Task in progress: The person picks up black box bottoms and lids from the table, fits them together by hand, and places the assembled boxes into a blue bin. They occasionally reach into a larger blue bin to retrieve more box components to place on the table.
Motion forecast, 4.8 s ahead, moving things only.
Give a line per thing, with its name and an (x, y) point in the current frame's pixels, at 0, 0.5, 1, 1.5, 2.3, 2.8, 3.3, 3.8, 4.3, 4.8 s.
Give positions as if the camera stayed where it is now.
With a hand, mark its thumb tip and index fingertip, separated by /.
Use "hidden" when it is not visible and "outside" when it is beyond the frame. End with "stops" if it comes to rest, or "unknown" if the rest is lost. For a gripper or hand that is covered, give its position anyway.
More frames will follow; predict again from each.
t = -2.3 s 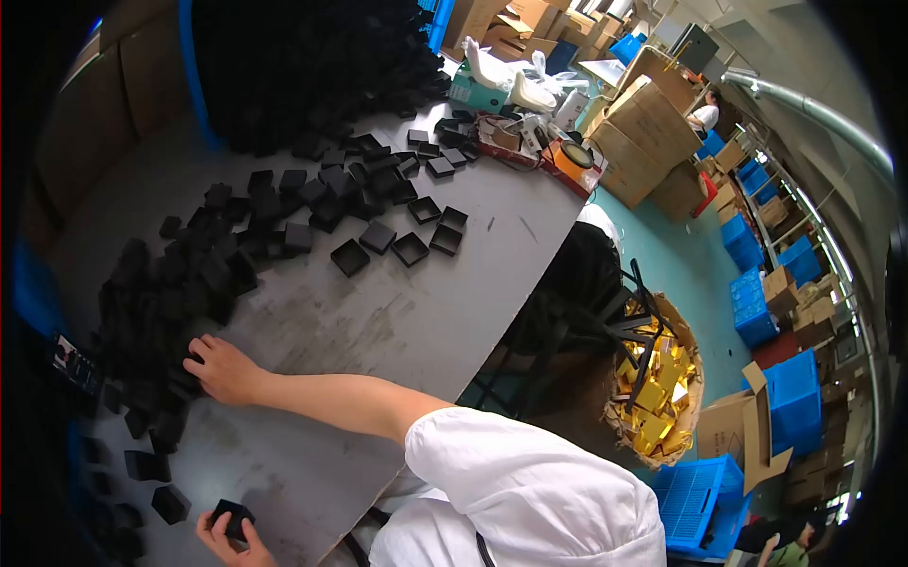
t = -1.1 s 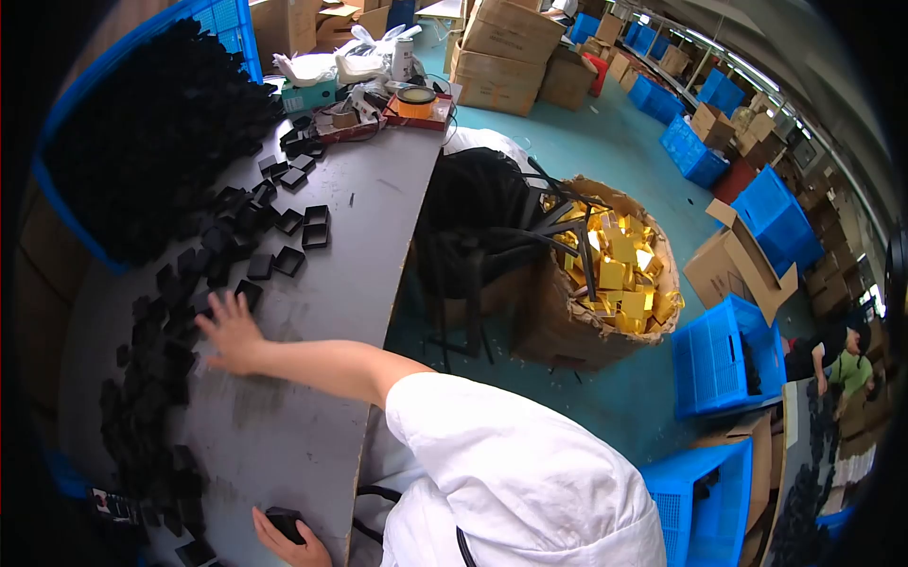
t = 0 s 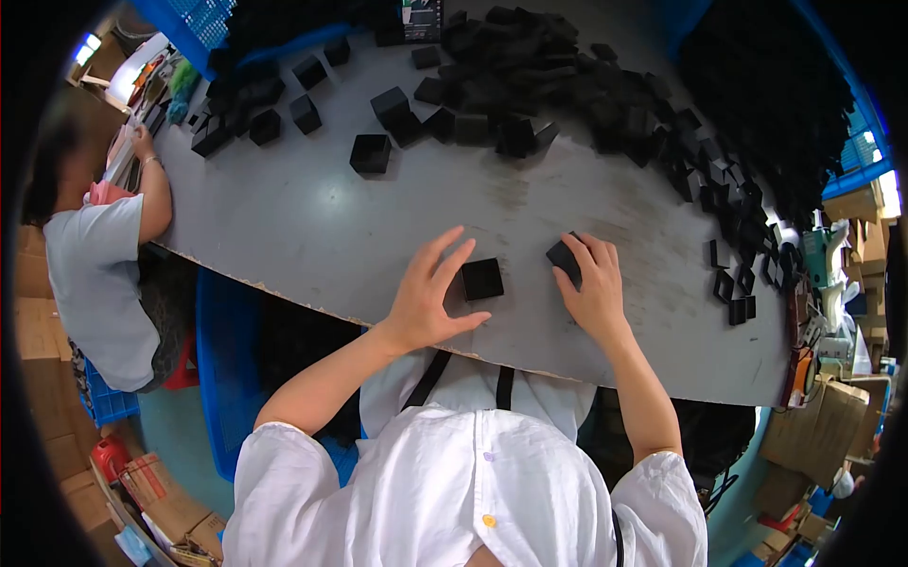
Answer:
black box bottom: (482, 279) (462, 277) (409, 311) hidden hidden hidden hidden hidden hidden hidden
black box lid: (566, 257) (487, 275) (424, 315) hidden hidden hidden hidden hidden hidden hidden
black box bottom: (370, 153) (370, 153) (370, 153) (385, 203) (479, 281) (489, 269) (487, 266) (485, 267) (478, 275) (440, 281)
black box lid: hidden hidden hidden hidden hidden hidden hidden (677, 206) (686, 214) (463, 272)
left hand: (483, 306)/(482, 248) (485, 298)/(475, 230) (398, 329)/(441, 268) (398, 222)/(384, 218) (491, 292)/(493, 237) (490, 292)/(513, 269) (489, 292)/(504, 275) (486, 292)/(497, 278) (479, 302)/(489, 282) (466, 296)/(455, 231)
right hand: (565, 268)/(573, 236) (496, 303)/(473, 278) (506, 269)/(492, 235) (511, 144)/(516, 117) (503, 264)/(499, 244) (614, 158)/(637, 136) (668, 194)/(676, 177) (677, 216)/(689, 200) (676, 214)/(692, 195) (474, 300)/(452, 271)

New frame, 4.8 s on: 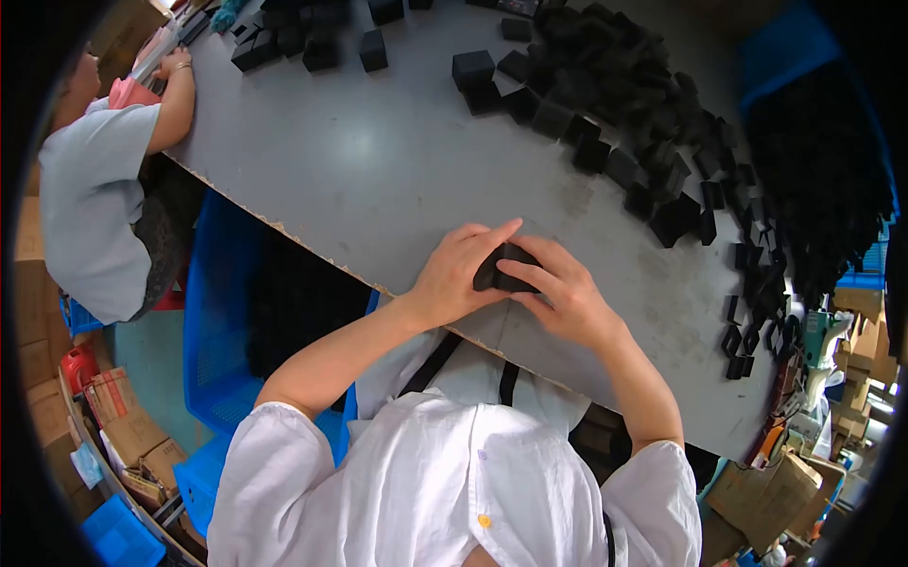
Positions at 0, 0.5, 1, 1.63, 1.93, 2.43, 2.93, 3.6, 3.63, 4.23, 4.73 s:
black box bottom: (372, 51) (372, 51) (372, 51) (379, 54) (433, 192) (513, 301) (521, 294) (531, 286) (531, 287) (497, 279) (507, 278)
black box lid: hidden hidden hidden (581, 180) (558, 216) (533, 288) hidden hidden hidden hidden hidden
black box lid: hidden hidden hidden hidden hidden hidden hidden (642, 268) (631, 270) (524, 270) (527, 271)
left hand: (509, 290)/(522, 223) (511, 291)/(531, 231) (512, 292)/(534, 241) (392, 69)/(404, 47) (446, 211)/(429, 190) (532, 314)/(562, 263) unknown
right hand: (520, 298)/(509, 265) (523, 296)/(514, 262) (522, 299)/(509, 271) (579, 192)/(587, 165) (562, 232)/(567, 203) (534, 307)/(528, 273) unknown

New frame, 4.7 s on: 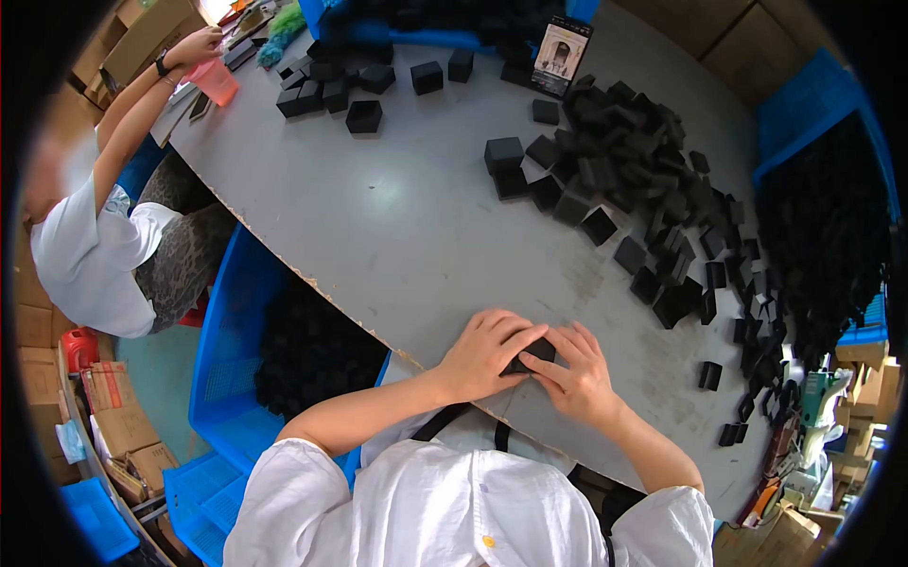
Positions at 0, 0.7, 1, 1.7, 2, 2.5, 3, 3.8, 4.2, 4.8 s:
black box bottom: (504, 155) (512, 162) (469, 218) (474, 333) (520, 361) (552, 368) (553, 364) (534, 363) hidden hidden
black box lid: hidden (562, 220) (561, 236) (546, 279) (535, 357) hidden hidden hidden hidden hidden
black box lid: hidden hidden hidden hidden hidden (710, 310) (633, 357) (556, 362) hidden hidden
left hand: (528, 371)/(549, 324) (524, 163)/(518, 132) (491, 226)/(491, 192) (487, 352)/(491, 307) (538, 378)/(556, 318) (539, 385)/(571, 356) (534, 384)/(568, 358) (544, 378)/(571, 331) (417, 295)/(449, 223) (342, 46)/(315, 41)
right hand: (542, 376)/(529, 356) (561, 239)/(572, 203) (559, 241)/(570, 214) (543, 288)/(545, 264) (534, 375)/(531, 349) (706, 320)/(715, 315) (633, 361)/(648, 340) (551, 386)/(549, 359) (575, 286)/(583, 254) (575, 243)/(580, 208)

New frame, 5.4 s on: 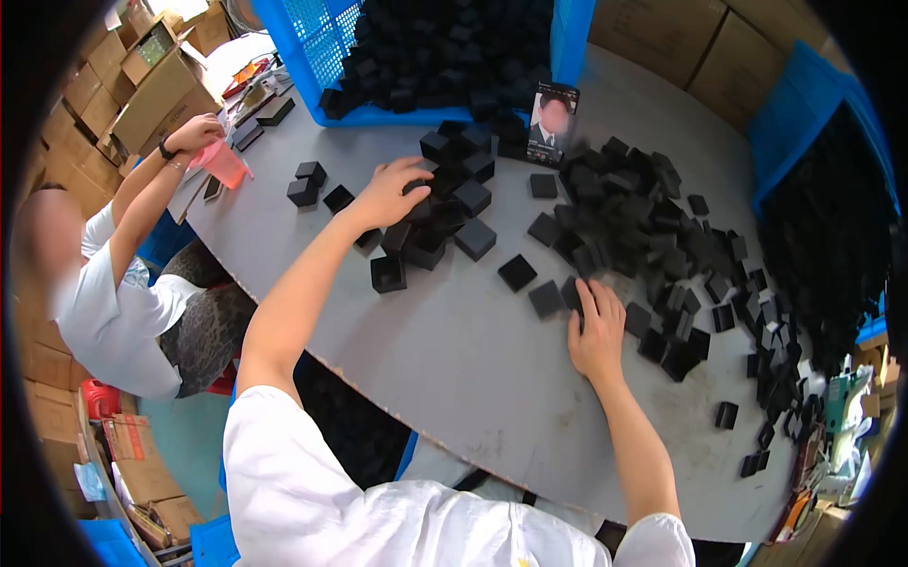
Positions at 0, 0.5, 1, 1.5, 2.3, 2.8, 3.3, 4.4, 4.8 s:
black box bottom: (424, 251) (469, 328) (551, 431) (570, 425) (590, 440) (596, 438) (558, 431) (564, 450) hidden
black box lid: (575, 293) (593, 343) (582, 456) hidden hidden hidden hidden hidden hidden
black box lid: hidden hidden (761, 494) (760, 472) hidden hidden (619, 478) (584, 455) hidden
left hand: (428, 196)/(432, 181) (470, 356)/(468, 350) (566, 458)/(598, 415) (569, 453)/(599, 436) (580, 474)/(609, 465) (584, 474)/(613, 463) (561, 456)/(587, 416) (556, 468)/(598, 427) (411, 282)/(390, 235)
right hand: (581, 317)/(587, 282) (590, 346)/(602, 321) (564, 473)/(575, 443) (730, 445)/(739, 442) (633, 439)/(642, 427) (637, 442)/(664, 430) (574, 474)/(591, 455) (577, 461)/(586, 436) (623, 338)/(629, 298)

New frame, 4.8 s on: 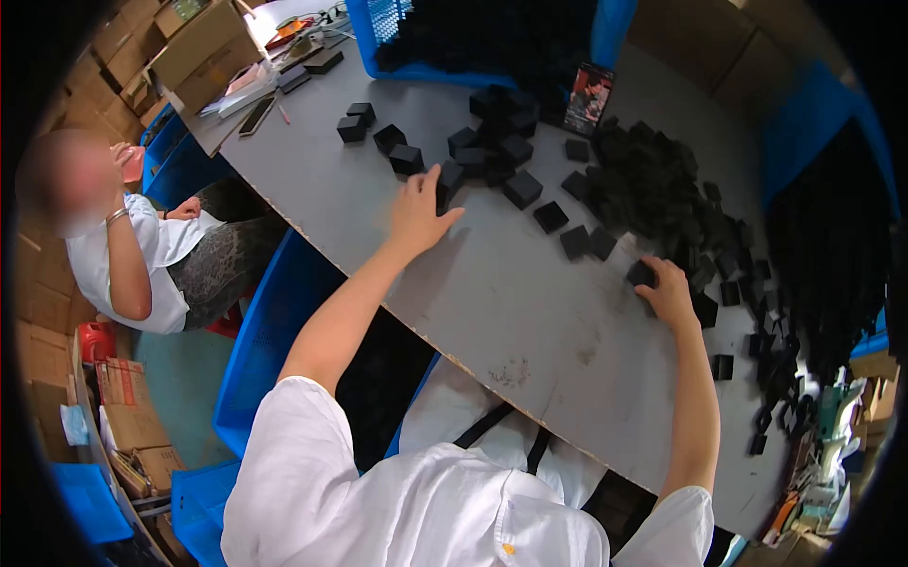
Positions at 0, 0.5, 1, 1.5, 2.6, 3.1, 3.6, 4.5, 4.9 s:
black box bottom: (437, 193) (557, 369) (580, 378) (583, 382) hidden hidden (584, 364) (580, 368) (569, 368)
black box lid: (643, 275) (583, 353) (605, 357) (626, 351) hidden hidden hidden hidden hidden
left hand: (455, 212)/(442, 165) (556, 382)/(580, 324) (579, 394)/(606, 348) (578, 394)/(609, 362) unknown
right hand: (642, 290)/(649, 253) (584, 351)/(588, 343) (604, 353)/(611, 341) (621, 335)/(624, 329) unknown

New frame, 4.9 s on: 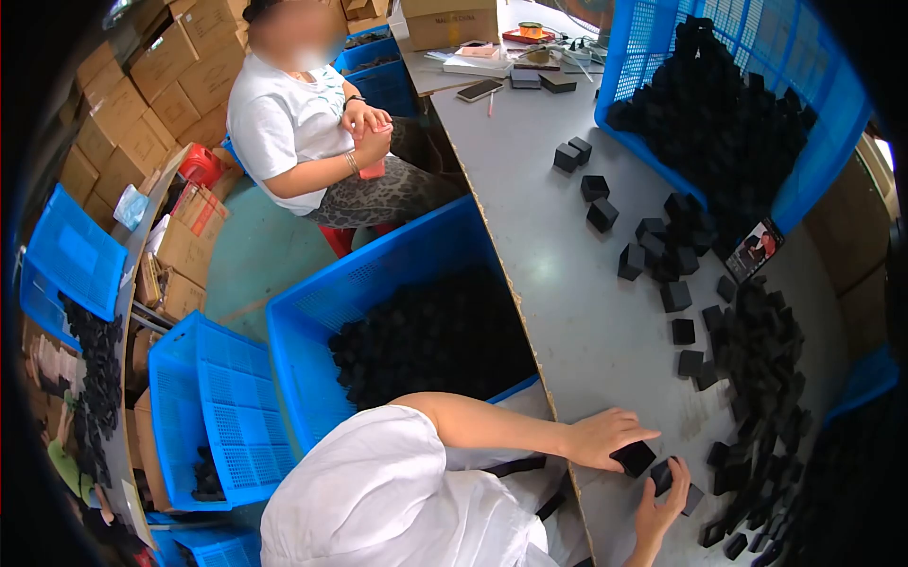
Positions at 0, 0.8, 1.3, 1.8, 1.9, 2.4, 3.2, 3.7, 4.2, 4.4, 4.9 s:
black box lid: (661, 476) (641, 462) hidden hidden hidden hidden hidden hidden hidden hidden hidden
black box bottom: (602, 214) (602, 214) (602, 216) (625, 270) (617, 283) (630, 405) (613, 447) (622, 462) (615, 454) (614, 458) (604, 461)
black box bottom: (594, 189) (594, 189) (599, 187) (639, 235) stops
black box lid: hidden hidden hidden (728, 501) (729, 480) (725, 467) (633, 462) hidden hidden hidden hidden
black box lid: (690, 499) (690, 499) (690, 499) (690, 499) (690, 499) (690, 499) (690, 499) (695, 496) (637, 469) (634, 470) (618, 469)
left hand: (621, 469)/(662, 432) (619, 472)/(665, 439) (622, 209)/(615, 173) (636, 284)/(645, 261) (625, 299)/(640, 276) (631, 421)/(643, 399) (608, 469)/(655, 439) (605, 476)/(651, 466) (612, 480)/(660, 442) (614, 480)/(661, 443) (595, 470)/(656, 444)
right hand: (654, 482)/(676, 463) (629, 474)/(641, 451) (711, 492)/(726, 485) (723, 490)/(744, 488) (725, 481)/(747, 475) (722, 464)/(737, 461) (621, 478)/(641, 459) (685, 496)/(707, 487) (624, 486)/(638, 469) (622, 486)/(630, 470) (640, 480)/(657, 461)

